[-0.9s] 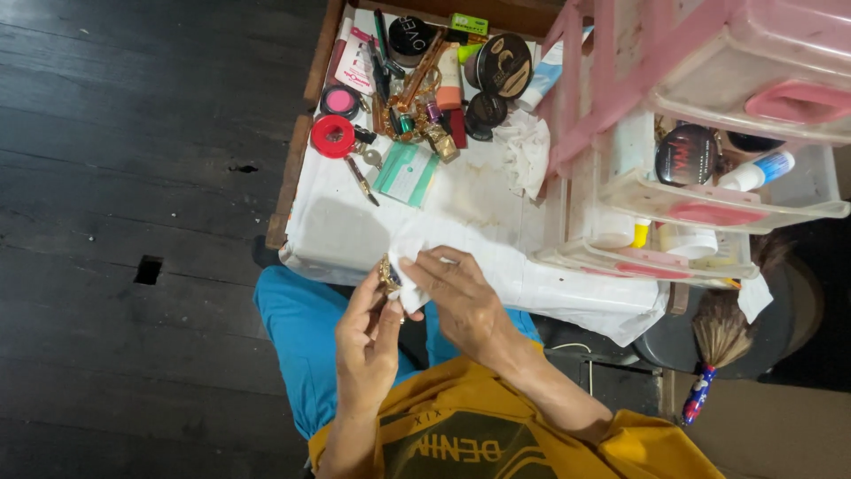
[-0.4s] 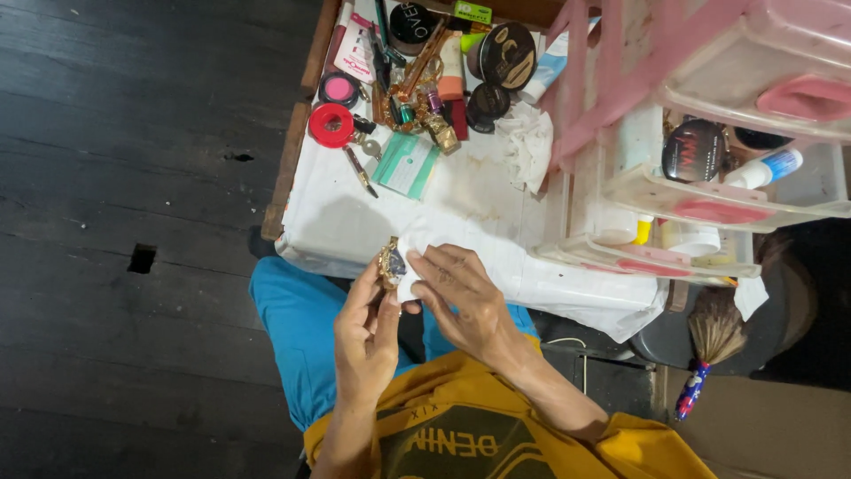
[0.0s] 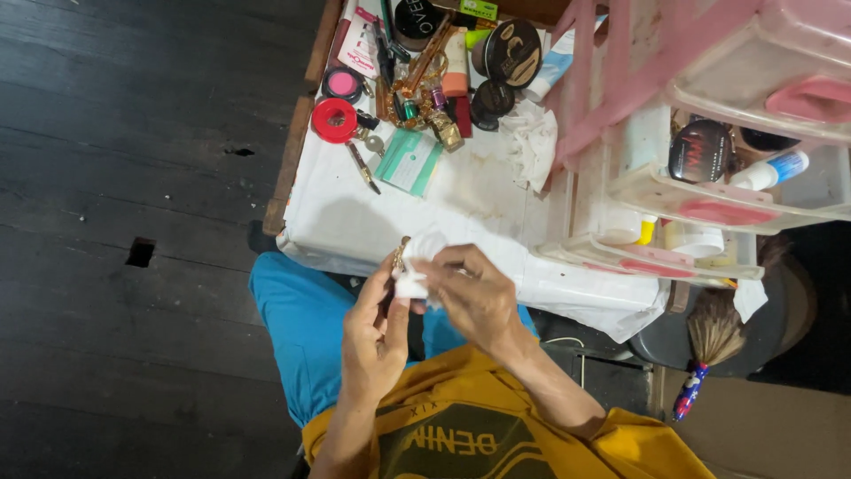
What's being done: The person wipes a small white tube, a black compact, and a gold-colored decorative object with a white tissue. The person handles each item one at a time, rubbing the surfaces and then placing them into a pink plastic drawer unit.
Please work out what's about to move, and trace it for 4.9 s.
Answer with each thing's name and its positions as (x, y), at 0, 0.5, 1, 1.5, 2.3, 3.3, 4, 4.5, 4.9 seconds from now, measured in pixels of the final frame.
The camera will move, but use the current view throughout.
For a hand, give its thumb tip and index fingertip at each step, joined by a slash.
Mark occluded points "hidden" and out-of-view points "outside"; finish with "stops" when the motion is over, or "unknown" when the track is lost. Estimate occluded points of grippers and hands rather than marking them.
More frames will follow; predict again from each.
gold wristwatch: (402, 257) (408, 260) (419, 284) (421, 281) (407, 266) (410, 274) (399, 298) (400, 285) (409, 284)
white wiping tissue: (418, 267) (420, 280) (433, 275) (442, 274) (442, 278) (432, 273) (408, 277) (411, 257) (417, 253)
left hand: (404, 297)/(400, 255) (406, 297)/(402, 250) (416, 300)/(418, 263) (416, 302)/(414, 263) (401, 298)/(402, 254) (409, 300)/(405, 258) (397, 311)/(388, 262) (396, 303)/(393, 258) (403, 306)/(398, 264)
right hand: (439, 277)/(420, 261) (418, 285)/(415, 258) (431, 266)/(423, 245) (437, 252)/(431, 235) (437, 271)/(433, 247) (436, 282)/(429, 256) (412, 279)/(399, 257) (413, 261)/(401, 239) (418, 258)/(408, 236)

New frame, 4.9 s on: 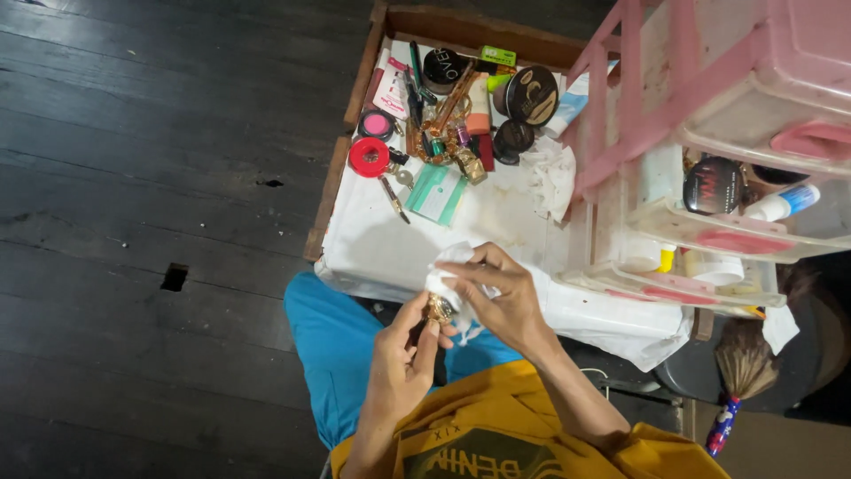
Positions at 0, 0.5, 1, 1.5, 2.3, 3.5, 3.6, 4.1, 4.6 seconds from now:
white wiping tissue: (451, 278) (462, 289) (472, 306) (475, 299) (466, 298) (472, 300) (472, 301) (471, 306) (466, 310)
left hand: (436, 328)/(431, 288) (442, 333)/(438, 292) (451, 334)/(448, 289) (447, 331)/(448, 289) (441, 327)/(436, 286) stops
right hand: (452, 282)/(442, 262) (463, 290)/(455, 273) (474, 304)/(462, 283) (479, 291)/(465, 267) (467, 301)/(456, 277) (468, 294)/(464, 266) (470, 295)/(467, 266) (468, 300)/(457, 279) (466, 300)/(453, 282)

